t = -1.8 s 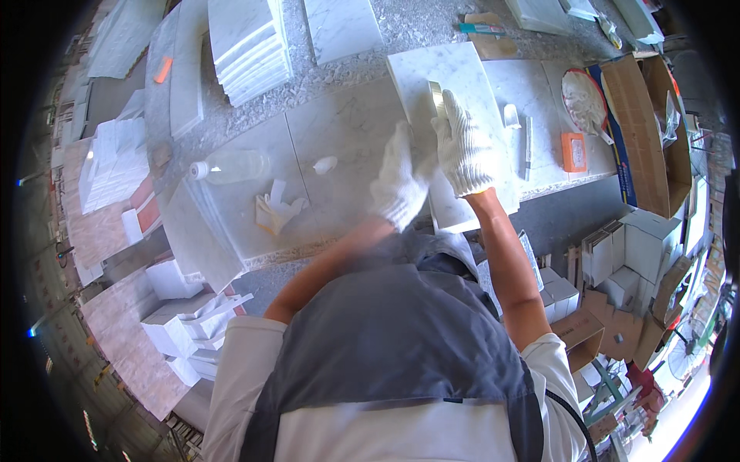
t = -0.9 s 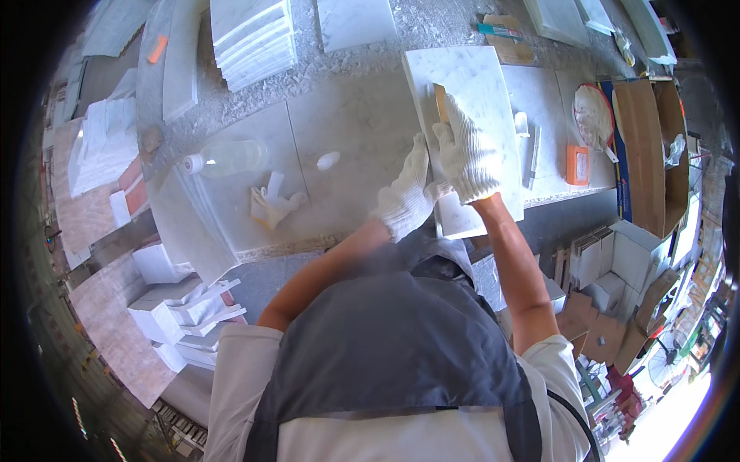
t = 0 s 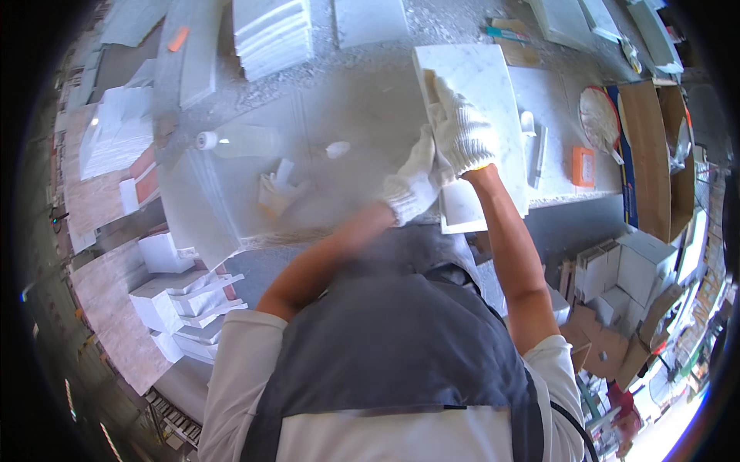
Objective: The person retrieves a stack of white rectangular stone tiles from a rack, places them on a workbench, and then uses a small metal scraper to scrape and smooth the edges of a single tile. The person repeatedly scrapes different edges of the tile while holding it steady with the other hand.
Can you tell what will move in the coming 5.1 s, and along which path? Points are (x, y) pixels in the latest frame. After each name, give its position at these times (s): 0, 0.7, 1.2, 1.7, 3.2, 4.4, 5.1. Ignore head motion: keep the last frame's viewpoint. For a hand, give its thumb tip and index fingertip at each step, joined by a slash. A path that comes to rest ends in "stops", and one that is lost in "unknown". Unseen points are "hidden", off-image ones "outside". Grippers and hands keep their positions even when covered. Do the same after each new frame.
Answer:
flat metal scraper blade: (431, 87) (581, 223) (586, 228) (527, 207) (479, 228) (585, 183) (581, 127)
left hand: (445, 164)/(428, 127) (462, 221)/(485, 172) (477, 217)/(503, 186) (480, 141)/(476, 105) (450, 179)/(452, 159) (364, 197)/(362, 195) (391, 202)/(386, 205)
right hand: (437, 115)/(433, 88) (576, 243)/(569, 223) (577, 241)/(567, 229) (524, 232)/(532, 213) (478, 256)/(487, 233) (579, 204)/(584, 195) (584, 136)/(582, 132)

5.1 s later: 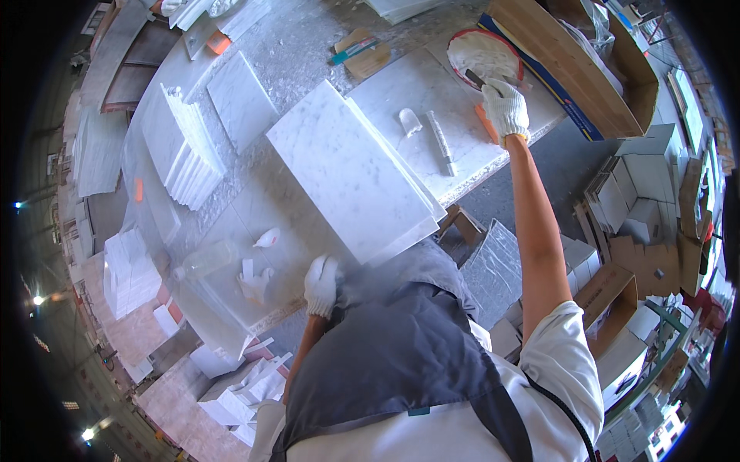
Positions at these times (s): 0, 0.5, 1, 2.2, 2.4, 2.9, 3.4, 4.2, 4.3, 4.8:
flat metal scraper blade: (478, 81) (479, 81) (480, 80) (424, 223) (430, 230) (422, 225) (398, 210) (450, 228) (459, 239) (465, 246)
small white glue bottle with nozzle: (267, 238) (267, 238) (267, 238) (267, 238) (267, 238) (268, 236) (272, 239) (328, 245) (342, 237) (366, 227)
left hand: (332, 257)/(334, 259) (332, 258)/(333, 258) (326, 261)/(327, 259) (291, 252)/(276, 247) (283, 244)/(262, 243) (280, 227)/(270, 224) (283, 230)/(276, 227) (339, 230)/(328, 213) (348, 223)/(343, 204) (356, 215)/(363, 200)
right hand: (485, 88)/(484, 84) (487, 89)/(485, 85) (490, 90)/(488, 85) (433, 250)/(442, 235) (435, 255)/(433, 245) (429, 250)/(436, 226) (414, 223)/(412, 208) (456, 252)/(447, 235) (456, 260)/(449, 247) (466, 271)/(459, 258)

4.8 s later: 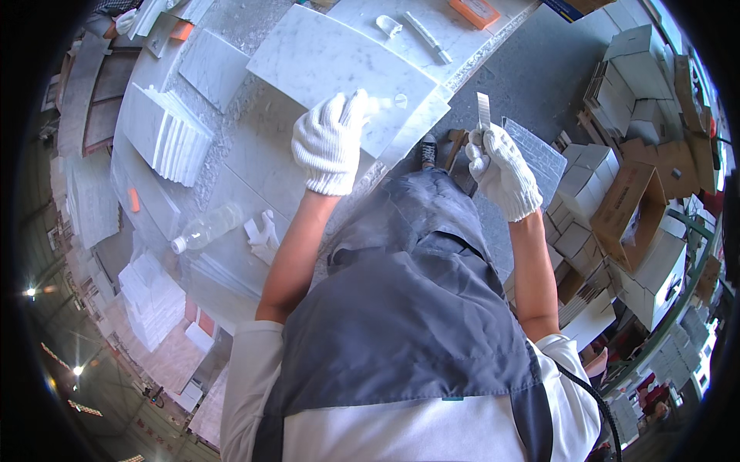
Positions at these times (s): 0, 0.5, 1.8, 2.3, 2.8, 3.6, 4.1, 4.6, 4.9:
flat metal scraper blade: (483, 112) (485, 115) (484, 114) (483, 119) (462, 110) (491, 108) (486, 103) stops
small white glue bottle with nozzle: (369, 107) (369, 108) (371, 107) (277, 144) (276, 170) stops
left hand: (356, 117)/(360, 94) (354, 116)/(357, 95) (356, 113)/(358, 96) (297, 143)/(277, 139) (290, 173)/(268, 172) (380, 100)/(398, 87) (383, 107)/(404, 98) (415, 105)/(405, 70) (401, 117)/(404, 81)
right hand: (494, 137)/(481, 130) (496, 138)/(483, 131) (494, 136)/(481, 133) (495, 140)/(484, 133) (474, 133)/(464, 133) (493, 133)/(484, 131) (491, 126)/(482, 127) stops

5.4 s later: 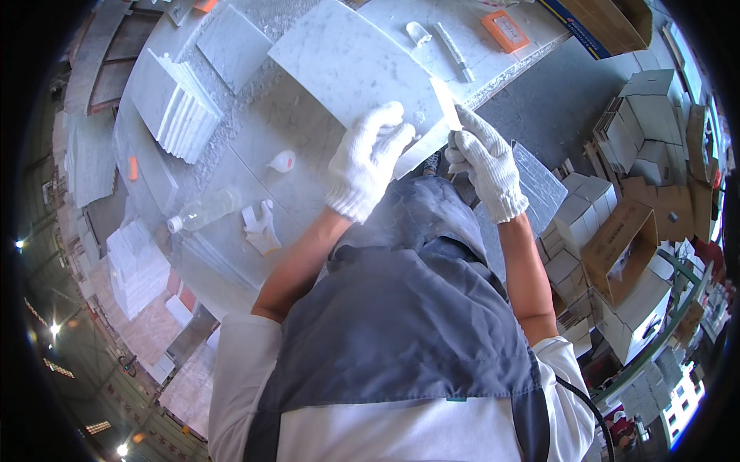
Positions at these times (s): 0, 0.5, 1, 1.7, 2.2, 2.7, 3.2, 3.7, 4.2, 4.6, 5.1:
flat metal scraper blade: (446, 104) (412, 131) (468, 111) (417, 99) (410, 100) (404, 107) (405, 125) (413, 109) (438, 165) (459, 217) (467, 227)
left hand: (415, 136)/(406, 114) (406, 165)/(409, 154) (398, 139)/(393, 124) (386, 146)/(375, 114) (395, 168)/(372, 112) (393, 168)/(371, 111) (398, 167)/(369, 111) (388, 164)/(371, 110) (388, 98)/(382, 63) (412, 237)/(415, 219) (433, 171)/(433, 133)
right hand: (457, 134)/(453, 116) (435, 155)/(433, 130) (483, 139)/(481, 117) (442, 121)/(435, 104) (439, 118)/(427, 99) (443, 119)/(421, 104) (450, 120)/(421, 112) (448, 118)/(429, 101) (401, 230)/(379, 216) (480, 238)/(464, 207) (470, 235)/(469, 231)

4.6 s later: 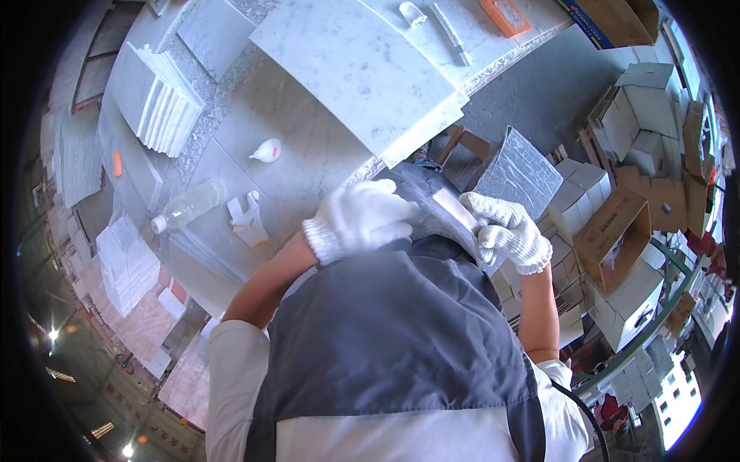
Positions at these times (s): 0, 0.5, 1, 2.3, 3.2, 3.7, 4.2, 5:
flat metal scraper blade: (456, 210) (464, 220) (452, 218) outside (488, 52) (447, 116) (460, 112) (410, 94)
left hand: (406, 231)/(409, 212) (428, 161)/(429, 120) (424, 161)/(422, 123) (395, 146)/(392, 117) (416, 170)/(421, 142) (323, 180)/(311, 171) (296, 179)/(266, 180) (274, 147)/(260, 151)
right hand: (478, 233)/(461, 200) (467, 229)/(465, 224) (461, 224)/(456, 217) outside (515, 66)/(506, 58) (468, 141)/(468, 126) (473, 142)/(463, 132) (436, 108)/(431, 94)

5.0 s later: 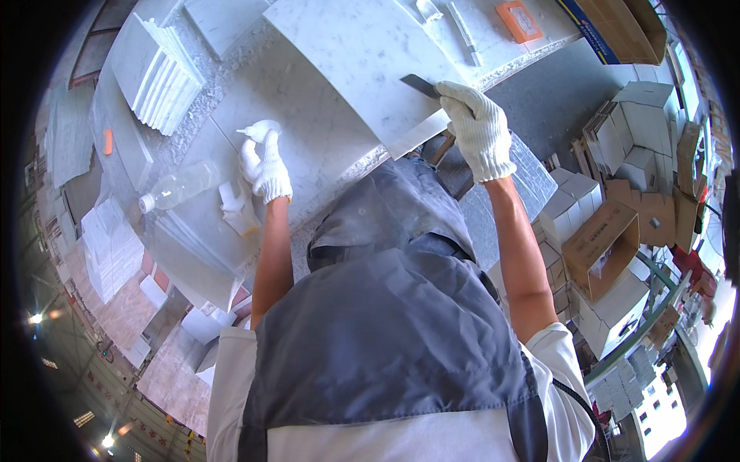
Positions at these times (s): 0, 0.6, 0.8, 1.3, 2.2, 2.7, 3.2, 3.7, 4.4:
flat metal scraper blade: (422, 87) (424, 83) (422, 91) (422, 86) (498, 119) stops
small white glue bottle with nozzle: (261, 131) (265, 134) (271, 129) (276, 121) (393, 95) (402, 93) (403, 95) (405, 94) (376, 90)
left hand: (273, 132)/(257, 134) (274, 134)/(260, 134) (284, 128)/(267, 128) (297, 121)/(280, 111) (366, 106)/(370, 84) (369, 103)/(366, 86) (373, 100)/(363, 85) (373, 100)/(366, 86) (352, 103)/(340, 84)
right hand: (447, 103)/(442, 89) (445, 100)/(441, 87) (442, 110)/(439, 96) (444, 103)/(441, 89) (503, 146)/(487, 133) stops

